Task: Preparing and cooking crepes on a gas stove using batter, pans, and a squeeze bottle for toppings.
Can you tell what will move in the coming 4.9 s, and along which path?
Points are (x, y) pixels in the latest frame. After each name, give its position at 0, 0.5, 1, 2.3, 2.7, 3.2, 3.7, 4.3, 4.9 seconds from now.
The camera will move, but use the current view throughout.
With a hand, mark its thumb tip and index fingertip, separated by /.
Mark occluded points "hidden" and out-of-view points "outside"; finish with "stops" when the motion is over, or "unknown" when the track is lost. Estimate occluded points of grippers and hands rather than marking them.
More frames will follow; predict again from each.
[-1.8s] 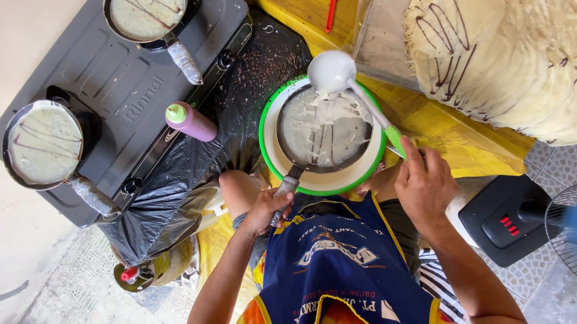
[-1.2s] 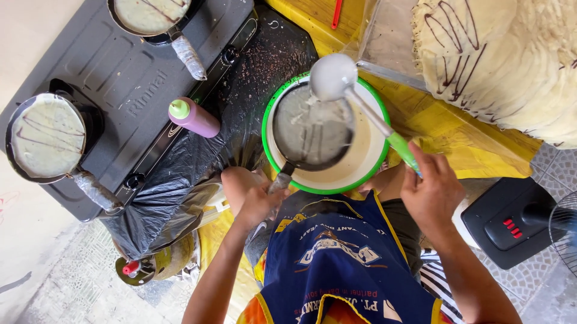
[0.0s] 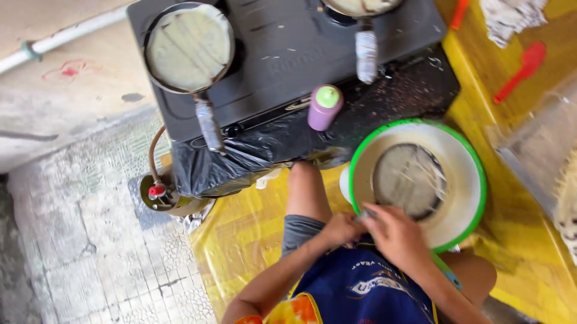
small frying pan with wrapped handle: (408, 182) (370, 75) (207, 40) (199, 44) stops
small frying pan with wrapped handle: (189, 48) (164, 12) (391, 83) (422, 92) (225, 136) (331, 160) (418, 195) (236, 115) (367, 159)
purple squeeze bottle with green cap: (325, 107) (325, 107) (325, 107) (325, 107) (325, 107) (400, 205) (476, 245) (355, 136) (311, 110)
crepe with chocolate stripes: (189, 49) (165, 13) (389, 81) outside stops
crepe with chocolate stripes: (408, 181) (372, 73) (207, 38) (199, 44) stops
left hand: (365, 225)/(361, 231) (299, 158)/(301, 167) (215, 102)/(224, 114) (426, 244)/(420, 212) (269, 237)/(262, 235) (317, 234)/(306, 242) (373, 252)/(359, 254) (269, 223)/(265, 226) (331, 233)/(312, 241)
right hand: (367, 225)/(366, 205) (175, 85)/(176, 94) (435, 208)/(406, 177) (447, 238)/(445, 219) (316, 138)/(353, 106) (365, 209)/(385, 174) (446, 245)/(473, 226) (340, 148)/(367, 116) (411, 228)/(415, 224)

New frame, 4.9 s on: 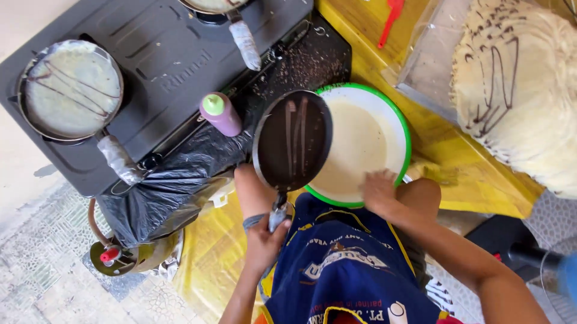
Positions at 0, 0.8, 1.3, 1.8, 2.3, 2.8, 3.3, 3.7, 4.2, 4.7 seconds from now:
small frying pan with wrapped handle: (292, 140) (339, 138) (329, 124) (333, 112) (369, 151) (385, 149) (351, 141) (357, 155) (366, 148) (337, 136)
ladle with green handle: hidden (409, 169) (401, 136) (404, 142) (404, 146) (421, 155) (405, 172) (382, 196) (374, 196) (388, 202)
left hand: (286, 221)/(273, 236) (307, 185)/(292, 195) (305, 172)/(303, 189) (324, 187)/(325, 197) (339, 178)/(329, 195) (343, 203)/(332, 213) (311, 193)/(289, 195) (306, 194)/(292, 201) (322, 187)/(300, 183) (307, 187)/(295, 192)
right hand: (362, 185)/(364, 180) (446, 195)/(446, 180) (445, 177)/(442, 160) (459, 187)/(455, 171) (438, 193)/(441, 172) (453, 202)/(460, 185) (430, 205)/(432, 194) (387, 205)/(395, 211) (380, 209)/(381, 200) (283, 82)/(287, 72)

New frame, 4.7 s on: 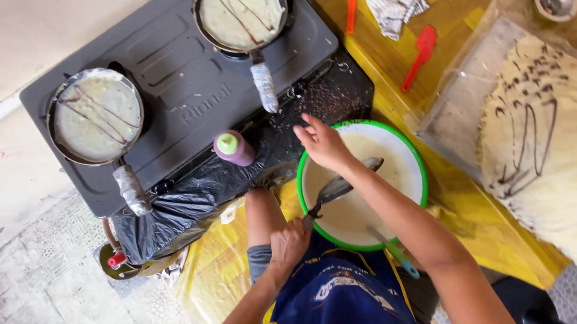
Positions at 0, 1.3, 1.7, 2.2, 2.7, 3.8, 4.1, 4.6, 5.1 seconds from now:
small frying pan with wrapped handle: (347, 182) (246, 33) stops
small frying pan with wrapped handle: (241, 16) outside (567, 136) (316, 131) (164, 214) (346, 203) (211, 172) (206, 176) (337, 194)
ladle with green handle: (391, 248) (391, 248) (391, 248) (391, 248) (391, 248) (391, 248) (391, 248) (393, 238) (394, 226)
purple squeeze bottle with green cap: (234, 148) (234, 148) (234, 148) (234, 148) (238, 150) (415, 263) (325, 162) (284, 156) (250, 150)
crepe with chocolate stripes: (241, 16) (566, 126) (546, 136) (526, 146) stops
left hand: (312, 226)/(299, 230) (278, 136)/(313, 162) (303, 203)/(323, 224) (372, 254)/(358, 227) (224, 296)/(220, 286) (324, 273)/(318, 270) (249, 264)/(243, 270) (245, 273)/(237, 280) (312, 245)/(301, 262)
right hand: (297, 130)/(303, 117) (529, 236)/(551, 217) outside (375, 219)/(352, 235) (227, 169)/(246, 131) (387, 260)/(402, 225) (309, 174)/(335, 140) (286, 183)/(298, 152) (416, 238)/(416, 242)

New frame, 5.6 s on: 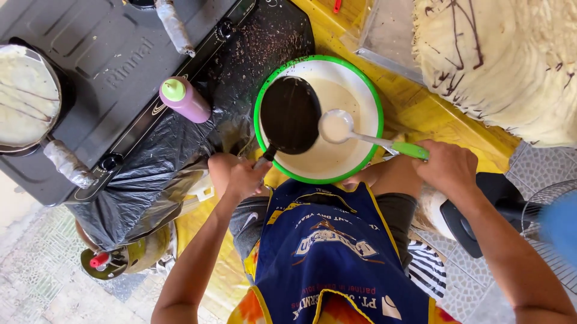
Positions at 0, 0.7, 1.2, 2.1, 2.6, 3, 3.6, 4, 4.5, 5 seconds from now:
small frying pan with wrapped handle: (290, 115) (282, 100) (290, 63) (323, 105) (339, 105) (325, 107) (307, 118) (321, 115) (299, 107) (306, 111)
ladle with green handle: (371, 140) (351, 82) (336, 109) (373, 86) (373, 88) (390, 90) (359, 105) (367, 92) (385, 102) (351, 164)
left hand: (270, 164)/(259, 181) (265, 159)/(272, 175) (294, 152)/(292, 161) (298, 174)/(293, 179) (310, 187)/(303, 190) (298, 185)/(293, 188) (282, 177)/(274, 186) (290, 176)/(285, 185) (278, 174)/(261, 178) (265, 169)/(249, 172)
right hand: (413, 160)/(417, 144) (400, 126)/(398, 107) (395, 150)/(394, 132) (405, 144)/(412, 124) (417, 139)/(422, 121) (432, 146)/(439, 128) (391, 155)/(397, 140) (403, 145)/(405, 130) (406, 153)/(416, 138) (364, 179)/(361, 168)

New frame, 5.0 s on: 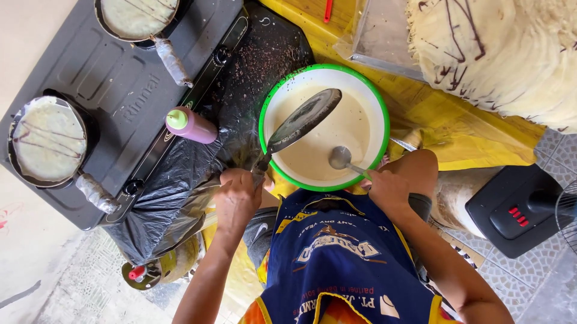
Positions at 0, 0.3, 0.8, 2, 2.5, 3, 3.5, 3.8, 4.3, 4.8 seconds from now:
small frying pan with wrapped handle: (48, 140) (48, 140) (48, 140) (274, 90) (468, 22) outside (150, 159) (129, 201) (270, 149) (303, 142)
small frying pan with wrapped handle: (305, 121) (311, 123) (297, 115) (47, 142) (49, 149) stops
ladle with green handle: (355, 168) (353, 175) (367, 181) stops
purple squeeze bottle with green cap: (192, 125) (192, 125) (192, 125) (192, 125) (192, 125) (192, 125) (192, 126) (193, 127) (311, 169) (353, 149)
crepe with chocolate stripes: (49, 140) (49, 140) (49, 140) (275, 90) (341, 69) (402, 50) (459, 32) stops
left hand: (264, 182)/(249, 187) (268, 184)/(255, 186) (276, 175)/(266, 179) (74, 185)/(97, 181) (190, 200)/(221, 199) (250, 180)/(267, 182) (248, 211)/(244, 199) (198, 251)/(200, 255) (277, 216)/(272, 232) (299, 207)/(294, 217)
right hand: (370, 183)/(367, 172) (367, 188)/(362, 174) (263, 189)/(252, 176) (340, 170)/(319, 164) (486, 124)/(509, 93) (468, 95)/(493, 63) (247, 176)/(251, 203) (195, 149)/(201, 105) (298, 187)/(300, 153) (340, 170)/(349, 137)

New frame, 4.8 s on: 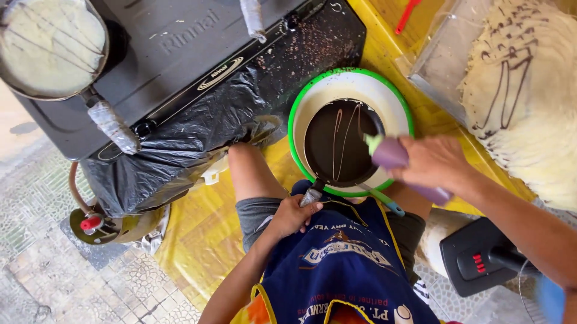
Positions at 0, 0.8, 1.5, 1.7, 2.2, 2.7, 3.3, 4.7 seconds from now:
small frying pan with wrapped handle: (343, 142) (122, 150) (327, 121) (332, 113) (350, 123) (331, 103) (369, 98) (356, 114)
ladle with green handle: (381, 198) (384, 183) (386, 170) (422, 168) (422, 162) (439, 120) (425, 147) (426, 160)
purple squeeze bottle with green cap: (408, 167) (239, 86) stops
left hand: (321, 204)/(310, 212) (217, 226)/(208, 227) (300, 182)/(284, 194) (297, 173)/(275, 179) (318, 162)/(305, 176) (302, 157)/(300, 174) (341, 148)/(335, 167) (313, 167)/(290, 169)
right hand: (388, 182)/(399, 153) (239, 116)/(261, 69) (399, 177)/(398, 182) (436, 182)/(436, 183) (438, 195)/(445, 176) (447, 169)/(456, 150) (437, 189)/(440, 173) (430, 196)/(432, 186)

